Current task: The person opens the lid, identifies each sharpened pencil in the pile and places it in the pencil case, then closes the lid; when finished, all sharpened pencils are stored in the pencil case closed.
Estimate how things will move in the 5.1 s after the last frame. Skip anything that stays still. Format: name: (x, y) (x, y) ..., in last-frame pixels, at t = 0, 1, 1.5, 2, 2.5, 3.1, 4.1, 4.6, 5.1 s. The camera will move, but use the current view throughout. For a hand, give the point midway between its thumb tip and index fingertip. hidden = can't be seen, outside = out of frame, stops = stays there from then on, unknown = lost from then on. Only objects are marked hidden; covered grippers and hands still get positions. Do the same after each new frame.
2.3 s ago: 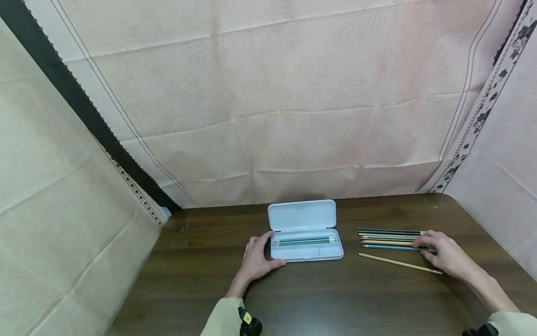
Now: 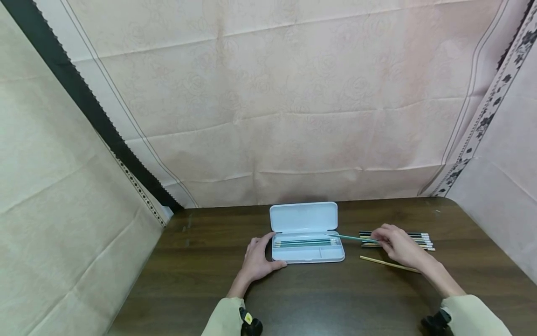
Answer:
green pencil: (359, 239) (329, 235) (315, 235) (308, 236) stops
right hand: (373, 241) (342, 236) (333, 236) (326, 238) (321, 237) (331, 233) (414, 245) stops

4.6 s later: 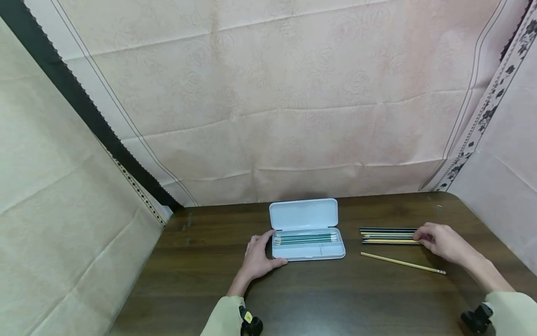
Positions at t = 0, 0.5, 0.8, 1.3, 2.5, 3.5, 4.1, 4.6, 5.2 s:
yellow pencil: (399, 241) (398, 242) (397, 241) (396, 240) (373, 235) (343, 235) (326, 237) (312, 239) (308, 241)
right hand: (416, 242) (415, 242) (415, 243) (413, 241) (386, 239) (359, 237) (343, 238) (331, 240) (322, 240)

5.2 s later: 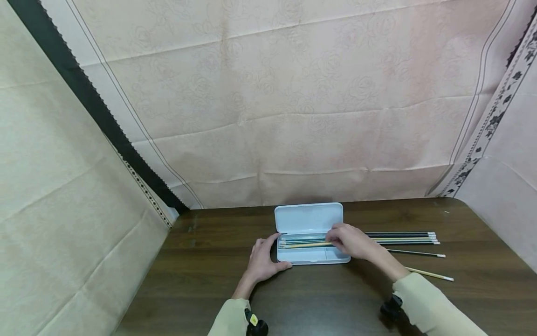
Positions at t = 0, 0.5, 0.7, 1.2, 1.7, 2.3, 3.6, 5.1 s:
teal pencil: (404, 240) (404, 240) (404, 240) (404, 240) (404, 240) (402, 241) (402, 242) (381, 236)
right hand: (327, 244) (329, 244) (343, 239) (393, 240) (416, 240) (418, 241) (417, 243) (394, 238)

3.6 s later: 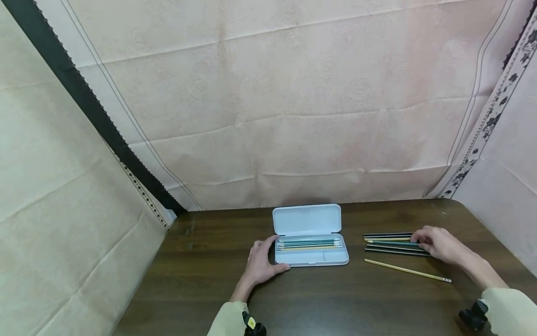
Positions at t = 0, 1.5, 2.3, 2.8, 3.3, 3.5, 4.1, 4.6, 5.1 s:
teal pencil: (400, 244) (379, 237) (363, 237) (348, 237) (324, 239) (317, 240) (310, 241) stops
right hand: (414, 244) (392, 239) (372, 238) (359, 239) (343, 240) (338, 241) (326, 242) (322, 243) (319, 244)

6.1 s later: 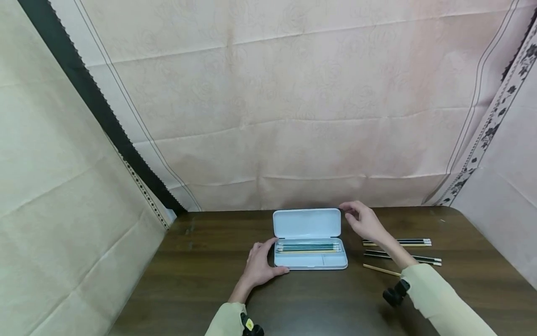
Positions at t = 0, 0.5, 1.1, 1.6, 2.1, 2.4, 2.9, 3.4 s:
light blue pencil case lid: (307, 223) (307, 224) (307, 227) (308, 232) (308, 235) (308, 237) (309, 239) (310, 245)
left hand: (282, 253) (282, 252) (280, 252) (280, 253) (276, 245) (270, 230) (279, 238) (281, 250)
right hand: (342, 212) (338, 211) (337, 219) (338, 226) (339, 231) (338, 234) (338, 237) (339, 250)

